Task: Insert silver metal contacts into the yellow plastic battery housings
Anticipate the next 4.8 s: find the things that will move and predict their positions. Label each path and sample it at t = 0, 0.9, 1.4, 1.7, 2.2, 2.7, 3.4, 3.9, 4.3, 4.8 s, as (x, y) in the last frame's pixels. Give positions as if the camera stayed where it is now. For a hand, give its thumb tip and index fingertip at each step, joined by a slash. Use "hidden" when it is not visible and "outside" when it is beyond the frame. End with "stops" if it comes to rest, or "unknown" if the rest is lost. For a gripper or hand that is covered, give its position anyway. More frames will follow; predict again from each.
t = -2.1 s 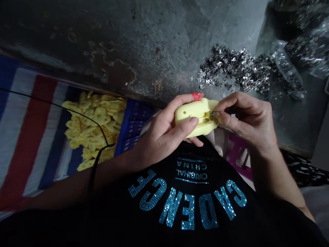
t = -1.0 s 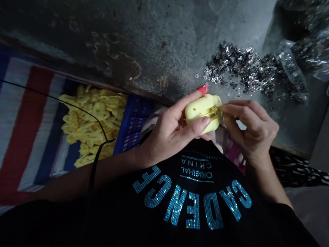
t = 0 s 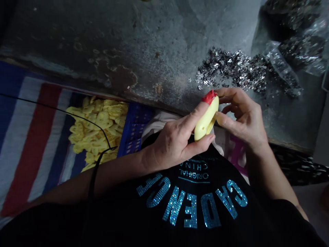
yellow plastic battery housing: (207, 118) (234, 130) (94, 123) hidden hidden hidden hidden hidden hidden hidden
yellow plastic battery housing: hidden outside outside (143, 5) (181, 112) (202, 110) (204, 109) (197, 111) (193, 110) (193, 113)
small silver metal contact: hidden hidden hidden hidden hidden (221, 103) (221, 109) (219, 107) (217, 108) (219, 107)
left hand: (213, 139)/(221, 100) (230, 167)/(240, 125) (87, 125)/(85, 119) (64, 116)/(61, 106) (164, 113)/(162, 109) (187, 101)/(179, 104) (191, 108)/(184, 110) (187, 112)/(181, 113) stops
right hand: (211, 116)/(214, 95) (237, 128)/(257, 103) (164, 34)/(164, 16) unknown

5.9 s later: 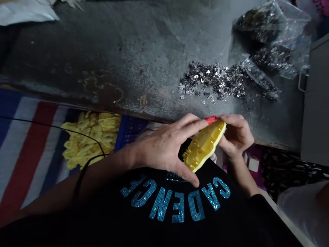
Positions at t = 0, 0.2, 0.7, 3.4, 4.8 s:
yellow plastic battery housing: (205, 145) (209, 146) (177, 113) (168, 121) (174, 129)
small silver metal contact: hidden hidden hidden (199, 131) (184, 127)
left hand: (199, 188)/(214, 121) (202, 184)/(221, 126) (174, 114)/(171, 111) (164, 122)/(153, 129) (170, 123)/(160, 134)
right hand: (213, 133)/(222, 119) (218, 136)/(228, 121) (195, 126)/(200, 117) (201, 132)/(202, 132) (184, 131)/(189, 121)

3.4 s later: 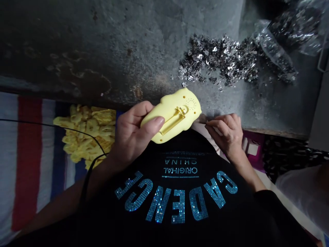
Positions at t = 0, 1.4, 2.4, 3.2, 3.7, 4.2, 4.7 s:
yellow plastic battery housing: (171, 116) (179, 126) (179, 127) (178, 124) stops
small silver metal contact: (205, 123) (193, 124) (189, 121) (191, 117) stops
left hand: (167, 117)/(155, 126) (175, 119)/(164, 132) (182, 119)/(167, 135) (183, 120)/(166, 134) (181, 118)/(169, 130) stops
right hand: (207, 124)/(208, 125) (194, 130)/(198, 117) (184, 129)/(201, 114) (188, 121)/(196, 122) (190, 118)/(200, 123) (187, 119)/(201, 122) (190, 117)/(198, 122)

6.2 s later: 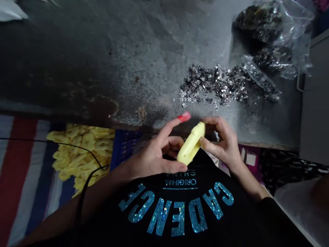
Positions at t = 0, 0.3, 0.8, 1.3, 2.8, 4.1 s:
yellow plastic battery housing: (191, 144) (185, 141) (181, 132) (182, 132) hidden (204, 139)
small silver metal contact: hidden hidden (215, 108) (209, 103) (201, 136) hidden
left hand: (188, 169)/(189, 123) (183, 168)/(188, 127) (182, 143)/(180, 113) (184, 141)/(180, 114) unknown
right hand: (198, 138)/(201, 124) (194, 139)/(197, 121) (219, 110)/(218, 110) (211, 104)/(212, 104) (207, 140)/(201, 142) (207, 136)/(213, 117)

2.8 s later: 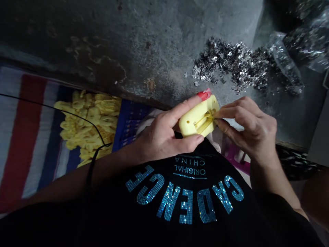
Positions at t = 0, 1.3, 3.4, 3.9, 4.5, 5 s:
right hand: (217, 121)/(211, 121) (217, 119)/(228, 98) outside outside outside outside

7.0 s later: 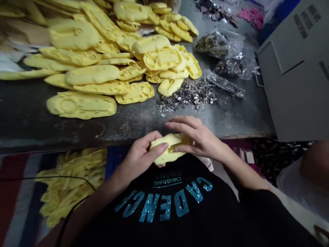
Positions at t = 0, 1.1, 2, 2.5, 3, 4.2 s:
yellow plastic battery housing: (170, 148) (166, 138) (168, 137) (163, 142) (162, 142) (180, 144)
small silver metal contact: hidden (196, 117) (192, 126) (179, 126) (177, 128) hidden
left hand: (169, 141)/(161, 145) (161, 136)/(155, 140) (164, 135)/(155, 143) (161, 139)/(152, 150) (164, 141)/(151, 148) unknown
right hand: (177, 144)/(169, 128) (199, 116)/(200, 118) (193, 129)/(194, 129) (184, 132)/(179, 132) (185, 134)/(173, 133) (183, 139)/(183, 127)

